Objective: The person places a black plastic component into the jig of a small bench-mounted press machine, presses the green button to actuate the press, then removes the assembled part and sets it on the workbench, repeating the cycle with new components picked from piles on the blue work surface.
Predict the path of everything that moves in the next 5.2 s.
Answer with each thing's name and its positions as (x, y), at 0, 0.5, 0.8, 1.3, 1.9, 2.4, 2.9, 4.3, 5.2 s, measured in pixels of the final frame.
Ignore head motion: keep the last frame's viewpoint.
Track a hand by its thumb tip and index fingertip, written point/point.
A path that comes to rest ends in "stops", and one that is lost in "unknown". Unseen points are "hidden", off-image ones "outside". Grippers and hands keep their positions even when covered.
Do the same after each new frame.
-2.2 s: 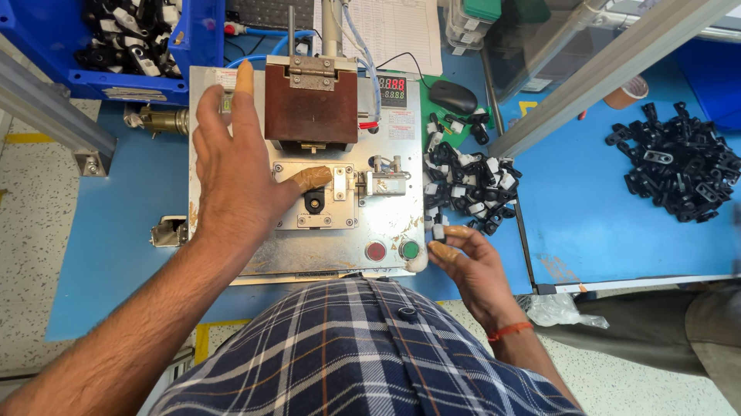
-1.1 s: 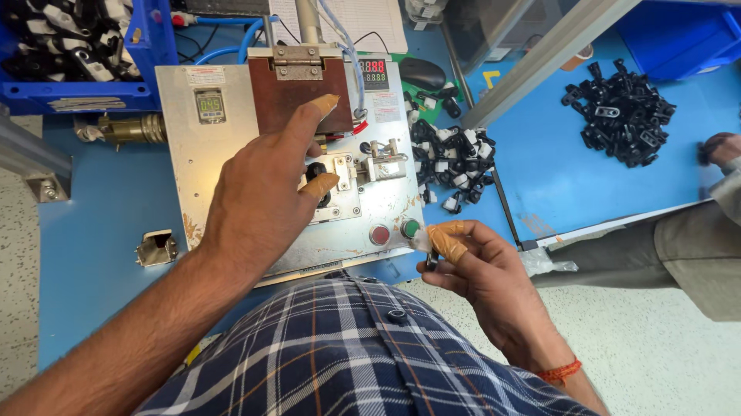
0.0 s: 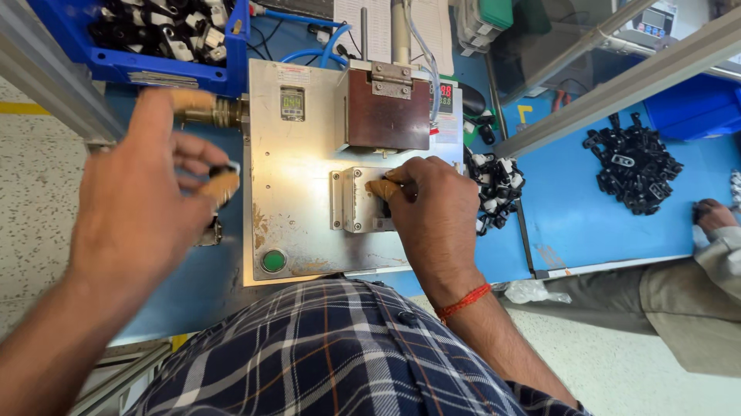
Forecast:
black and white plastic component: (479, 226) (479, 226) (479, 226) (479, 226) (479, 226) (479, 226) (468, 224) (461, 293) (446, 247)
left hand: (235, 178)/(204, 101) (249, 55)/outside (346, 213)/(309, 114) (396, 190)/(359, 92) (384, 188)/(350, 81) (372, 186)/(332, 75) (364, 182)/(332, 74) (385, 210)/(359, 124) (416, 178)/(431, 127)
right hand: (379, 186)/(394, 179) (422, 283)/(456, 248) (415, 306)/(456, 255) (430, 304)/(452, 242) (446, 297)/(446, 238) (473, 252)/(484, 240) (478, 225)/(481, 235) (437, 293)/(447, 240) (472, 245)/(461, 229)

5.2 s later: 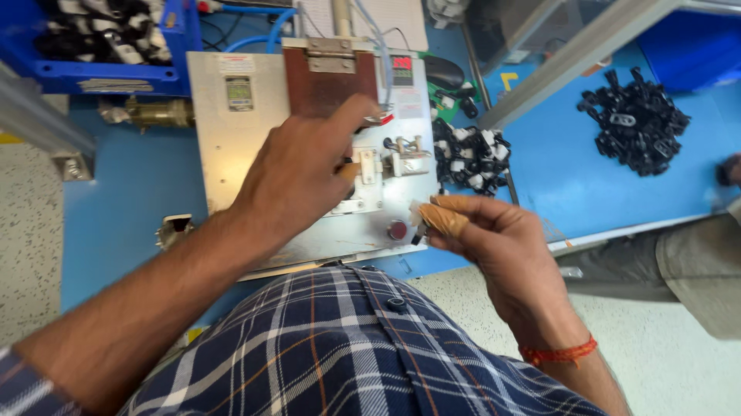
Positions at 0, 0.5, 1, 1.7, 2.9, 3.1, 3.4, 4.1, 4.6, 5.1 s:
black and white plastic component: (346, 177) (160, 203) hidden hidden hidden hidden hidden hidden hidden hidden
black and white plastic component: (420, 226) (352, 176) (352, 175) (352, 175) (346, 172) (348, 186) stops
left hand: (367, 153)/(372, 95) (170, 191)/(119, 128) unknown
right hand: (445, 221)/(435, 205) (340, 167)/(358, 157) (359, 187)/(378, 163) (390, 265)/(409, 214) (344, 185)/(402, 87) (387, 220)/(436, 158) (410, 280)/(433, 224) (435, 272)/(427, 220) (412, 285)/(406, 234) (430, 257)/(433, 211)

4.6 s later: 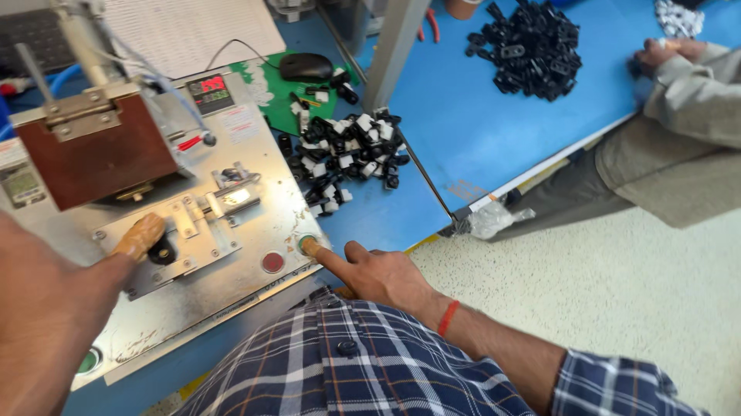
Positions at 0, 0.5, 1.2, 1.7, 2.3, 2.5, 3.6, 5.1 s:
black and white plastic component: (159, 247) (159, 247) (159, 247) (159, 247) (159, 247) (159, 247) (145, 231) hidden
black and white plastic component: hidden hidden hidden hidden (329, 180) (337, 167) (336, 254) (167, 223)
left hand: (130, 255)/(44, 222) (116, 252)/(101, 261) (115, 259)/(30, 235) (137, 238)/outside (138, 234)/outside (152, 230)/outside (170, 241)/(73, 137) outside
right hand: (337, 293)/(310, 244) (330, 264)/(318, 215) (329, 236)/(312, 192) (321, 222)/(318, 204) (326, 194)/(334, 165) (337, 175)/(339, 153) (315, 250)/(322, 234) (147, 222)/(166, 190)

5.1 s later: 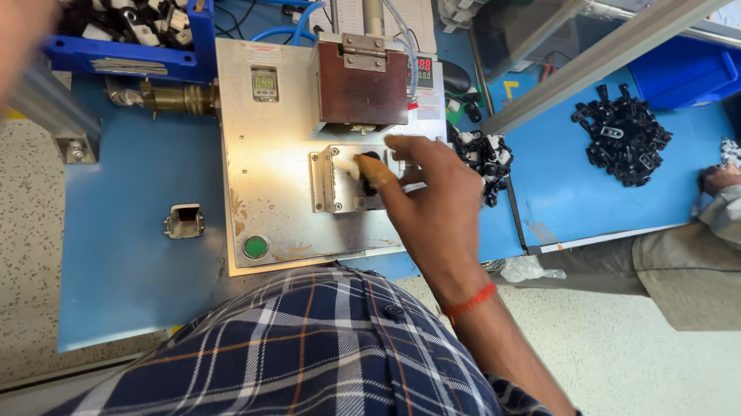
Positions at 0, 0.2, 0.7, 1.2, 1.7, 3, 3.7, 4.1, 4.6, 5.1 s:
black and white plastic component: hidden hidden hidden hidden hidden (444, 196) (474, 217) (437, 272) (450, 263) (452, 241)
left hand: (169, 81)/outside (186, 79)/outside (354, 199)/(322, 94) (373, 162)/(323, 69) (355, 167)/(295, 57) (339, 168)/(279, 49) (376, 153)/(315, 56) (376, 189)/(356, 97) (383, 177)/(383, 102) (383, 164)/(397, 100)
right hand: (371, 167)/(392, 148) (410, 239)/(440, 207) (406, 280)/(438, 224) (422, 281)/(438, 222) (455, 260)/(434, 217) (445, 207)/(449, 188) (456, 223)/(473, 198) (429, 269)/(432, 220) (453, 259)/(439, 241) (445, 238)/(457, 221)

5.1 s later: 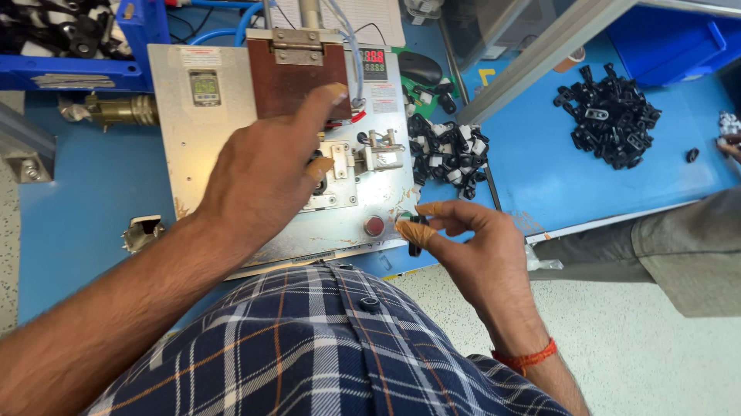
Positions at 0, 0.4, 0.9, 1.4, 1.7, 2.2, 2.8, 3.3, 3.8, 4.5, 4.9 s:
black and white plastic component: (317, 173) (161, 80) hidden hidden hidden hidden hidden hidden hidden hidden hidden
black and white plastic component: (416, 236) (320, 174) stops
black and white plastic component: hidden hidden hidden hidden hidden hidden hidden hidden hidden (436, 202) (424, 268)
left hand: (329, 159)/(334, 90) (146, 78)/(88, 26) (113, 85)/(39, 0) (220, 160)/(146, 86) (289, 169)/(235, 77) (324, 164)/(256, 66) (320, 157)/(244, 59) (306, 157)/(215, 44) (289, 162)/(221, 47) (320, 155)/(235, 69) (309, 167)/(218, 63)
right hand: (406, 233)/(421, 215) (309, 170)/(326, 151) (318, 160)/(335, 130) (381, 273)/(419, 212) (391, 280)/(410, 213) (404, 272)/(406, 212) (421, 266)/(409, 215) (438, 216)/(454, 189) (433, 197)/(435, 174) (432, 210)/(433, 189) (413, 279)/(411, 218)

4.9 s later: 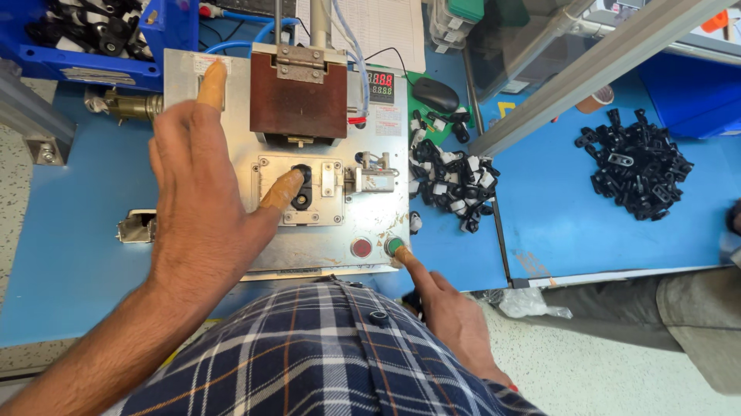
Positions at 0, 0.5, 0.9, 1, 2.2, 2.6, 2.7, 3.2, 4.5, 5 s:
black and white plastic component: (412, 300) (394, 277) (377, 264) (373, 259) (321, 189) (321, 189) (321, 189) (324, 186) (314, 187) (314, 187)
left hand: (295, 184)/(208, 74) (311, 190)/(283, 81) (315, 181)/(321, 94) (314, 175)/(332, 88) (100, 79)/outside (207, 261)/(161, 213) (208, 259)/(162, 213) (207, 258)/(164, 201) (204, 254)/(140, 183) (199, 262)/(141, 217)
right hand: (397, 311)/(403, 247) (406, 279)/(400, 259) (391, 266)/(388, 243) (383, 257)/(385, 238) (337, 218)/(364, 201) (344, 293)/(380, 241) (341, 264)/(383, 225) (324, 192)/(353, 148) (359, 285)/(407, 246) (370, 310)/(408, 244)

